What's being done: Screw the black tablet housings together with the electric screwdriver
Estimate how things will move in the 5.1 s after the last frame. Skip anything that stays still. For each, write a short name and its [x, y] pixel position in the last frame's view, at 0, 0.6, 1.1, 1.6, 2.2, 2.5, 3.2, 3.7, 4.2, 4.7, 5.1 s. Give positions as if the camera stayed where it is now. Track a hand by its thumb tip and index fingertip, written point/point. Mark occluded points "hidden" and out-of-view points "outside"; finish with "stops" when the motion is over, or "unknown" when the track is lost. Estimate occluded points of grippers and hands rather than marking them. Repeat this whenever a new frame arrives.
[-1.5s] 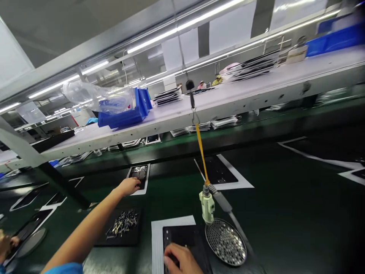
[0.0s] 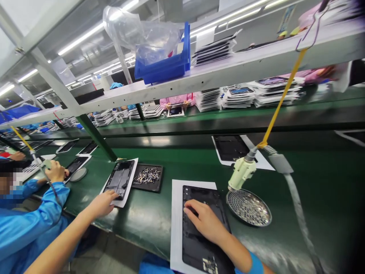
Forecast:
small thin metal strip: hidden hidden hidden [137, 165] hidden hidden hidden [195, 182] [191, 182] [187, 182] [185, 179]
left hand: [113, 202]/[119, 200] [133, 179]/[135, 182] [136, 181]/[135, 182] [139, 167]/[141, 167] [180, 184]/[183, 183] [178, 181]/[181, 182] [178, 180]/[181, 182] [190, 182]/[193, 185] [184, 182]/[187, 185] [182, 181]/[185, 184] [180, 178]/[182, 181]
right hand: [185, 208]/[184, 211] [184, 211]/[182, 213] [185, 213]/[182, 214] [188, 209]/[185, 211] [229, 196]/[231, 202] [228, 213]/[230, 218] [229, 219]/[232, 222] [236, 216]/[236, 218] [232, 192]/[231, 196] [228, 193]/[229, 195] [225, 192]/[225, 193]

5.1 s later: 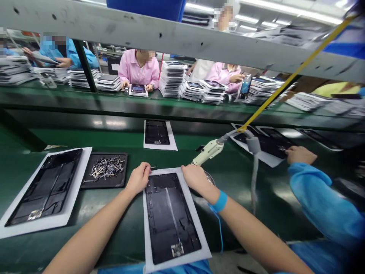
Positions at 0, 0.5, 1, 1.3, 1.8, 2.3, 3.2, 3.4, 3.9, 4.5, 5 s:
left hand: [148, 167]/[150, 171] [148, 166]/[149, 169] [147, 164]/[148, 168] [149, 165]/[150, 168] [151, 176]/[153, 179] [156, 187]/[155, 177] [151, 175]/[150, 178] [147, 177]/[149, 179] [155, 186]/[154, 177] [153, 167]/[152, 167] [154, 166]/[154, 169]
right hand: [187, 174]/[186, 175] [210, 185]/[208, 186] [189, 201]/[188, 204] [195, 202]/[194, 207] [193, 199]/[195, 205] [194, 199]/[195, 205] [194, 201]/[195, 207] [193, 200]/[195, 207] [194, 202]/[195, 208] [205, 199]/[205, 205] [209, 172]/[204, 167]

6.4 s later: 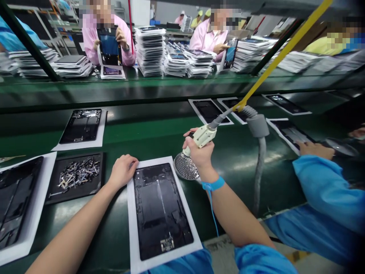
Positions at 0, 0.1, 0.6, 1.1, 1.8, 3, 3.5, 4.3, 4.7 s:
pale green electric screwdriver: [201, 138] [200, 138] [197, 139] [197, 139] [127, 159] [197, 157] [201, 145] [198, 144] [188, 163]
left hand: [136, 163]/[137, 165] [136, 162]/[137, 165] [137, 162]/[137, 165] [137, 162]/[138, 165] [135, 164]/[138, 163] [99, 181]/[104, 166] [136, 165]/[139, 163] [133, 164]/[137, 165] [138, 164]/[139, 164]
right hand: [186, 137]/[190, 133] [186, 137]/[190, 133] [183, 138]/[187, 134] [183, 139]/[187, 134] [125, 162]/[128, 153] [174, 152]/[177, 147] [182, 144]/[185, 139] [183, 143]/[187, 139] [174, 157]/[178, 151]

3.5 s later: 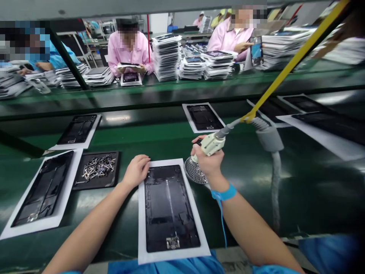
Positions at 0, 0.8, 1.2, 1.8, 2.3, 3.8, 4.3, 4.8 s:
pale green electric screwdriver: [211, 145] [207, 145] [189, 162] [161, 191] [148, 199] [187, 158] [190, 151] [233, 150]
black tablet housing on white sheet: [170, 207] [170, 207] [170, 207] [164, 179] [162, 179] [113, 123] stops
black tablet housing on white sheet: [78, 129] [78, 129] [78, 129] [78, 129] [78, 129] [78, 129] [42, 119] [54, 96]
left hand: [148, 163]/[151, 162] [146, 162]/[150, 163] [150, 162]/[151, 163] [163, 147]/[161, 149] [163, 147]/[161, 149] [83, 134]/[83, 136] [57, 143]/[56, 145] [63, 124]/[60, 128]
right hand: [194, 145]/[198, 141] [195, 145]/[199, 141] [185, 157]/[189, 151] [169, 185]/[171, 175] [166, 195]/[167, 182] [185, 169]/[185, 165] [184, 166]/[185, 161] [199, 171]/[221, 156]

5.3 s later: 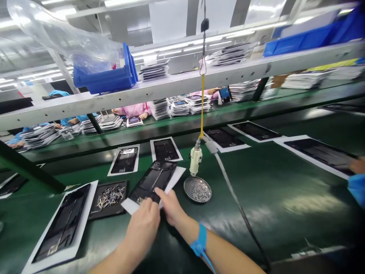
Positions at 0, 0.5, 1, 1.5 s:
black tablet housing on white sheet: [154, 183] [168, 217] [169, 217] [165, 222]
left hand: [153, 208]/[155, 213] [144, 218]/[146, 219] [148, 216]/[148, 221] [143, 226]/[145, 231]
right hand: [154, 189]/[153, 188] [190, 213]/[190, 210] [194, 218]/[193, 221] [191, 218]/[189, 222]

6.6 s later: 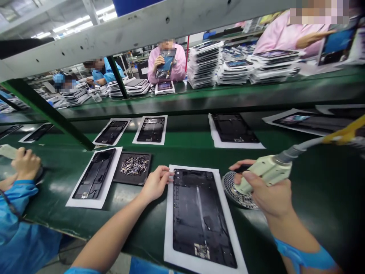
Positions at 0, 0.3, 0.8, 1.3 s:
black tablet housing on white sheet: [151, 129] [151, 129] [145, 128] [124, 130]
left hand: [171, 172]/[170, 172] [174, 177]/[176, 178] [133, 135]/[128, 136] [111, 132]/[109, 135]

